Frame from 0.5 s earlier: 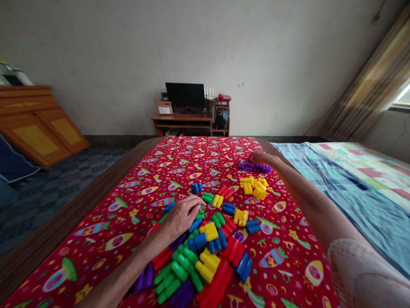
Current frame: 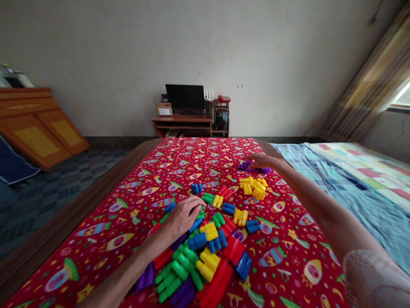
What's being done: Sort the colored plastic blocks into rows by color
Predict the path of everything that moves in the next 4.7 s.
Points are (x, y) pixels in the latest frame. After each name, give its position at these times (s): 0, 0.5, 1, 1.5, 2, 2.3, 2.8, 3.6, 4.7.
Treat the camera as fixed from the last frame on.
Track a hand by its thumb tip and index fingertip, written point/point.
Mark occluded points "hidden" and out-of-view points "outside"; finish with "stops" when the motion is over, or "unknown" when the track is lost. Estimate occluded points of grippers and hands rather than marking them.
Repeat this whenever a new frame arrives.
yellow block: (259, 193) (259, 193) (259, 193) (259, 193) (259, 193) (259, 193) (265, 190) (275, 185) (273, 186)
yellow block: (209, 231) (209, 231) (209, 231) (209, 231) (207, 228) (205, 226) (180, 234) (188, 218) (188, 218)
left hand: (200, 206)/(205, 208) (200, 206)/(206, 208) (200, 206)/(205, 209) (187, 193)/(194, 196) (217, 264)/(225, 234) (213, 261)/(223, 240) (185, 225)/(187, 205) (175, 223)/(179, 204) (176, 225)/(180, 206)

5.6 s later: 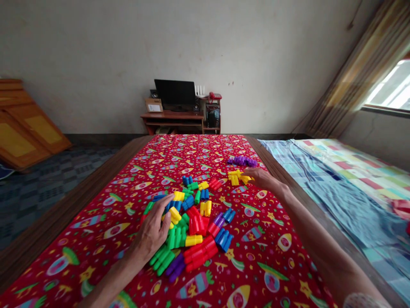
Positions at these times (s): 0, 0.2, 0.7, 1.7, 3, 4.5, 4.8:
left hand: (168, 212)/(174, 195) (169, 212)/(174, 195) (169, 212)/(175, 196) (169, 213)/(176, 197) (170, 214)/(179, 200) (176, 194)/(181, 182) (175, 191)/(178, 184)
right hand: (249, 181)/(240, 177) (249, 182)/(240, 178) (249, 180)/(246, 173) (247, 176)/(239, 167) (214, 189)/(214, 190) (207, 199)/(207, 193) (212, 200)/(204, 191)

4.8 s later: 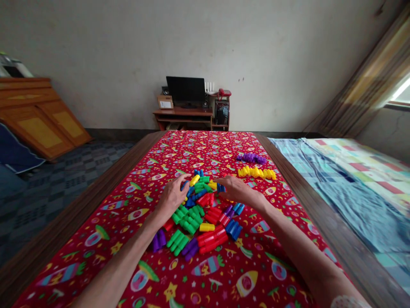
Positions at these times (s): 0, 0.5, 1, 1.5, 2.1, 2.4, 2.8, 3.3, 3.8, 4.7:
yellow block: (194, 181) (198, 182) (217, 196) (247, 194) (219, 196) stops
blue block: (220, 187) (249, 183) stops
blue block: hidden (196, 195) (205, 192) (214, 193) (222, 204) (254, 182) (255, 185) stops
red block: (228, 177) (228, 177) (228, 177) (228, 177) (228, 177) (228, 177) (228, 177) (228, 177) (226, 181) (253, 201)
left hand: (188, 183)/(191, 177) (194, 183)/(197, 178) (213, 193)/(215, 183) (211, 193)/(213, 184) (219, 199)/(214, 186) (208, 192)/(213, 190) (207, 200)/(214, 195) (228, 225)/(233, 217) (225, 222)/(226, 218) (223, 221)/(228, 212)
right hand: (222, 193)/(215, 184) (244, 186)/(240, 180) (216, 203)/(213, 197) (245, 189)/(250, 199) (220, 211)/(214, 205) (260, 180)/(258, 183) (262, 183)/(260, 184) (241, 195)/(241, 200) (231, 182)/(220, 182) (261, 189)/(257, 187)

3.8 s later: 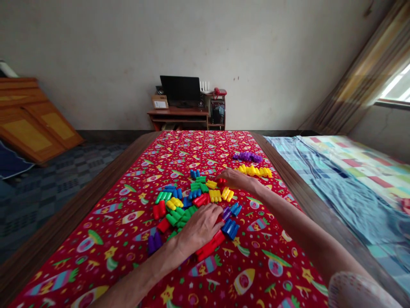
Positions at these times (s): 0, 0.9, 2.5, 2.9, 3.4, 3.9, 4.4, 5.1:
yellow block: (266, 172) (266, 172) hidden hidden (258, 166) stops
red block: (222, 181) (249, 200) (249, 200) (249, 200) (249, 200) (249, 200) (250, 201) (248, 197)
left hand: (222, 221)/(223, 217) (220, 220)/(225, 212) (248, 173)/(247, 164) (243, 170)/(245, 161) (241, 170)/(245, 158) (234, 166)/(235, 157) (195, 199)/(202, 195) (186, 200)/(195, 197)
right hand: (227, 181)/(217, 181) (257, 187)/(253, 185) (253, 174)/(251, 171) unknown

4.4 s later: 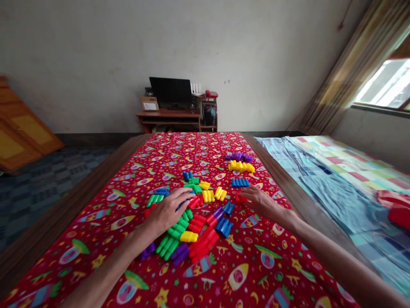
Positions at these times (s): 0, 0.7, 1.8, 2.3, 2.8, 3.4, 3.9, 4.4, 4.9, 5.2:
red block: (242, 199) (240, 196) (235, 194) (237, 190) stops
green block: (197, 189) (197, 189) (197, 189) (195, 189) (229, 189) (239, 209) (238, 206) stops
green block: (189, 187) (189, 187) (189, 187) (189, 187) (189, 187) (188, 187) (184, 185) (195, 188) (219, 198) (237, 201)
left hand: (187, 200)/(194, 196) (178, 201)/(188, 198) (180, 204)/(189, 201) (192, 201)/(190, 204) (187, 201)/(188, 197) (191, 189)/(192, 184) (188, 188)/(188, 185) (201, 191)/(200, 188) (220, 201)/(218, 187) (221, 202)/(224, 192)
right hand: (241, 203)/(237, 201) (235, 187)/(230, 182) (234, 196)/(231, 196) (199, 195)/(195, 197) (227, 185)/(222, 183) (242, 203)/(238, 204) (236, 211)/(232, 204) (236, 194)/(233, 195) (224, 212)/(218, 191) (239, 208)/(232, 188)

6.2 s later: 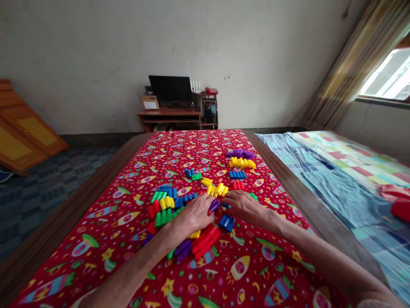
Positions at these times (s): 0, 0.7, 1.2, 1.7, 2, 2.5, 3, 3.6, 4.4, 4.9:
blue block: (226, 205) (250, 175) stops
purple block: (215, 205) (219, 195) (227, 196) (230, 198) (220, 195) (255, 143) (252, 151) (249, 153) stops
red block: hidden (212, 201) (219, 199) (217, 209) (216, 216) (216, 216) (216, 216) (216, 216) hidden hidden
red block: (194, 202) (194, 202) (194, 202) (194, 202) (194, 202) (194, 202) (194, 202) hidden hidden (202, 197)
left hand: (210, 212)/(215, 203) (216, 202)/(223, 188) (222, 203)/(225, 198) (230, 206)/(227, 200) (225, 196)/(218, 203) (223, 198)/(224, 201) (220, 198)/(223, 203) (211, 216)/(217, 210) (204, 194)/(208, 194) (201, 201)/(207, 195)
right hand: (225, 209)/(222, 206) (253, 178)/(245, 170) (227, 197)/(221, 196) (232, 203)/(228, 197) (221, 207)/(217, 193) (253, 148)/(251, 145) (250, 154)/(246, 150) (249, 161)/(245, 159) (217, 210)/(209, 206) (245, 177)/(234, 171)

